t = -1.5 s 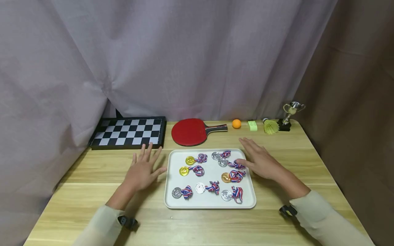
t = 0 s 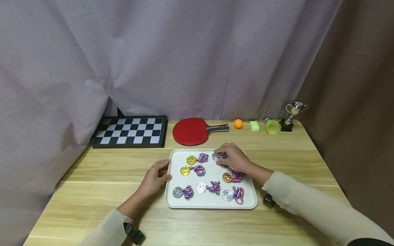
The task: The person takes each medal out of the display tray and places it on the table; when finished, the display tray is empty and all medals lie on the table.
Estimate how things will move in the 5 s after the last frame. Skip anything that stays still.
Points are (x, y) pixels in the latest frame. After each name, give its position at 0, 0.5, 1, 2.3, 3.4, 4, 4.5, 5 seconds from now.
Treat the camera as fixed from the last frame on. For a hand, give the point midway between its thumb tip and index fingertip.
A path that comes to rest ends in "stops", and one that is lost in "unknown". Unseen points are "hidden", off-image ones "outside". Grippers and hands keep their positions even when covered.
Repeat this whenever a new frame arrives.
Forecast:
silver medal with striped ribbon: (216, 156) (216, 157) (218, 157) (249, 143) (252, 143) stops
right hand: (222, 156) (222, 158) (223, 156) (253, 140) (258, 140) (257, 137) (242, 149) (230, 162)

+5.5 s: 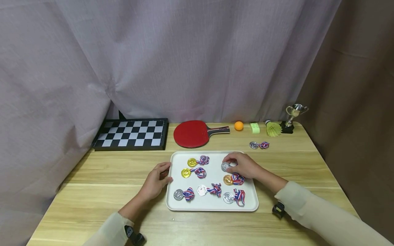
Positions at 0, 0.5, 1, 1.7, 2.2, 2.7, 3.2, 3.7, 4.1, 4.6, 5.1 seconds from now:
silver medal with striped ribbon: (226, 167) (228, 162) (241, 152) (274, 141) (276, 145) stops
right hand: (231, 166) (233, 160) (247, 149) (278, 137) (279, 142) (279, 142) (280, 141) (281, 137) (269, 140) (246, 157) (232, 175)

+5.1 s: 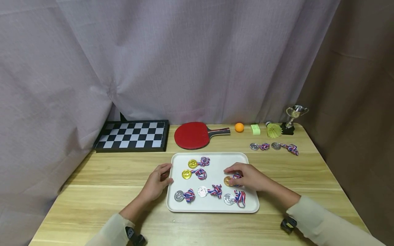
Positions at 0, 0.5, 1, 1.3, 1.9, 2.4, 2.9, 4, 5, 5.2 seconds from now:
bronze medal with striped ribbon: (228, 181) (229, 181) (229, 179) (230, 176) (244, 165) (259, 158) (257, 159) hidden (257, 159) (257, 159)
right hand: (232, 176) (234, 181) (234, 180) (234, 175) (250, 161) (264, 155) (262, 155) (252, 156) (232, 195) (233, 197)

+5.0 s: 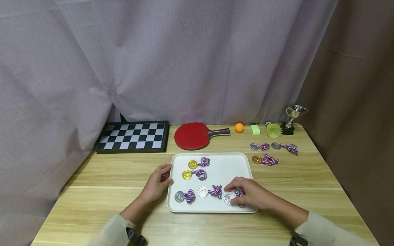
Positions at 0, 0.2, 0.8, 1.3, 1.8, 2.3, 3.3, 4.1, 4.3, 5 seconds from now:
silver medal with striped ribbon: (228, 200) (229, 200) (230, 197) (232, 192) (252, 174) (283, 159) stops
right hand: (233, 195) (233, 197) (235, 197) (237, 188) (258, 171) (287, 154) (287, 157) (280, 151) (267, 156) (224, 176)

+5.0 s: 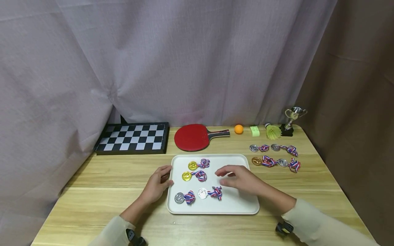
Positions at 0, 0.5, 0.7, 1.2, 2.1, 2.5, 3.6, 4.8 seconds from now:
silver medal with striped ribbon: (203, 193) (203, 193) (203, 193) (204, 193) (217, 185) (249, 171) (261, 177) hidden
right hand: (224, 177) (209, 191) (208, 192) (210, 193) (222, 182) (254, 168) (265, 174) (221, 162)

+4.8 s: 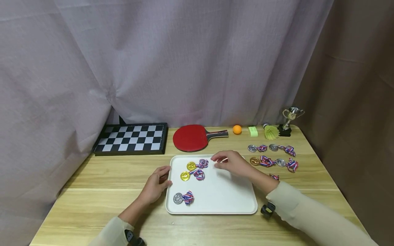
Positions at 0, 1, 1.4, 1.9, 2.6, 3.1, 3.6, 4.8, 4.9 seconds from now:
gold medal with striped ribbon: (191, 166) (191, 166) (192, 166) (192, 164) (214, 163) (249, 171) (288, 177) (288, 180) (289, 180)
right hand: (220, 162) (198, 166) (199, 165) (200, 161) (222, 160) (255, 167) (292, 171) stops

